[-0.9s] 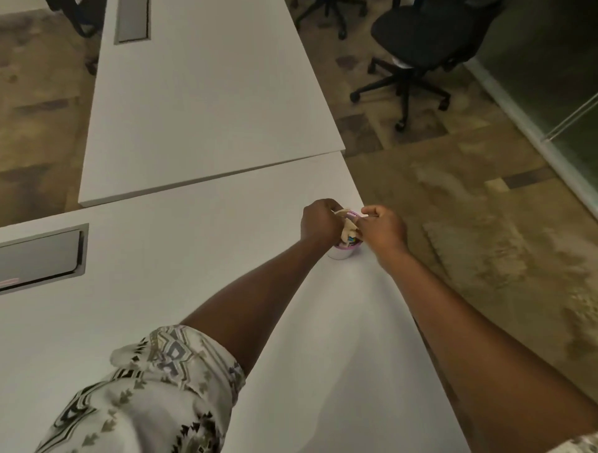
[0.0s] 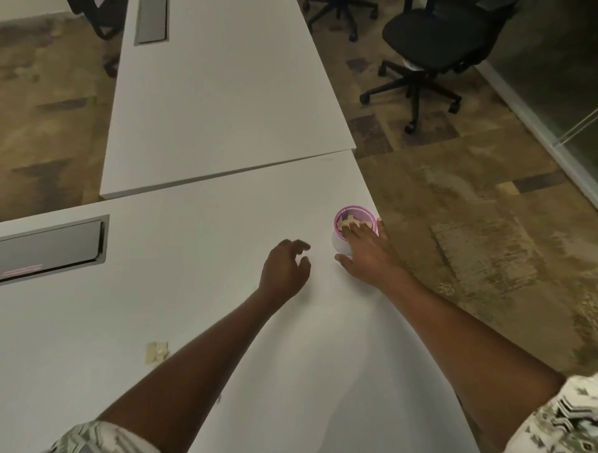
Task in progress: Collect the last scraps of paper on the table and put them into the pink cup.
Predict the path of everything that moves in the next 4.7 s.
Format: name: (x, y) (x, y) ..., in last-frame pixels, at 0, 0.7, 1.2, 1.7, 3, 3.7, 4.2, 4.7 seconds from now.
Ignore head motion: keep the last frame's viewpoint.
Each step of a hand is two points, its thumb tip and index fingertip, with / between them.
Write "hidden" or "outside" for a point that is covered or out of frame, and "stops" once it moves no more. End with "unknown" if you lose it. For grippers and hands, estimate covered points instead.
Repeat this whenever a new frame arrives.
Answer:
bunch of beige paper scraps: (157, 352) (157, 352) (189, 379) hidden (258, 318) (347, 211) (351, 224) hidden
bunch of beige paper scraps: hidden hidden (221, 361) hidden (298, 316) (361, 219) (359, 229) hidden
left hand: (303, 259)/(309, 248) (216, 346)/(200, 322) (178, 388)/(164, 352) (180, 409)/(192, 374) (250, 324)/(261, 319) (346, 221)/(350, 217) (336, 232)/(350, 218) (299, 299)/(302, 275)
right hand: (337, 254)/(345, 228) (280, 294)/(286, 264) (238, 341)/(240, 305) (217, 394)/(203, 368) (295, 313)/(296, 317) (365, 214)/(364, 217) (372, 228)/(359, 213) (343, 255)/(344, 231)

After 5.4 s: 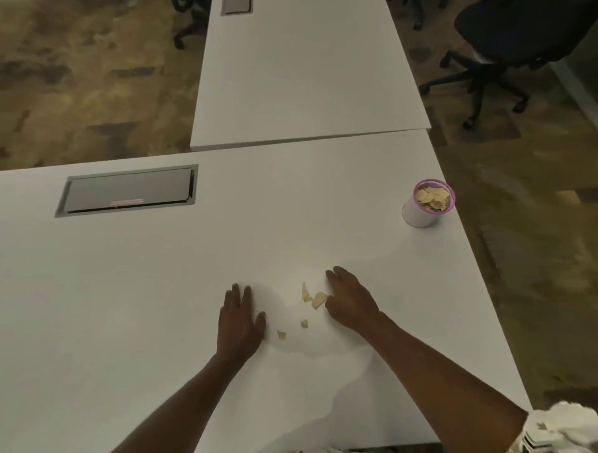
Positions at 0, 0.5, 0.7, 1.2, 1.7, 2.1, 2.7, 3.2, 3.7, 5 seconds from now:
bunch of small beige paper scraps: (315, 298) hidden hidden hidden (365, 295) (418, 235) (445, 195) hidden hidden hidden
left hand: (261, 313)/(244, 288) (281, 350)/(284, 321) (282, 357)/(287, 336) (280, 334)/(283, 335) (311, 307)/(315, 306) (368, 263)/(371, 261) (431, 187)/(438, 186) (372, 222)/(379, 223) (311, 314)/(317, 311) (425, 190)/(432, 190)
right hand: (333, 296)/(330, 271) (305, 319)/(293, 286) (294, 328)/(290, 314) (314, 307)/(309, 310) (362, 291)/(362, 286) (418, 227)/(418, 226) (454, 188)/(445, 185) (417, 206)/(409, 205) (389, 270)/(379, 265) (463, 198)/(454, 193)

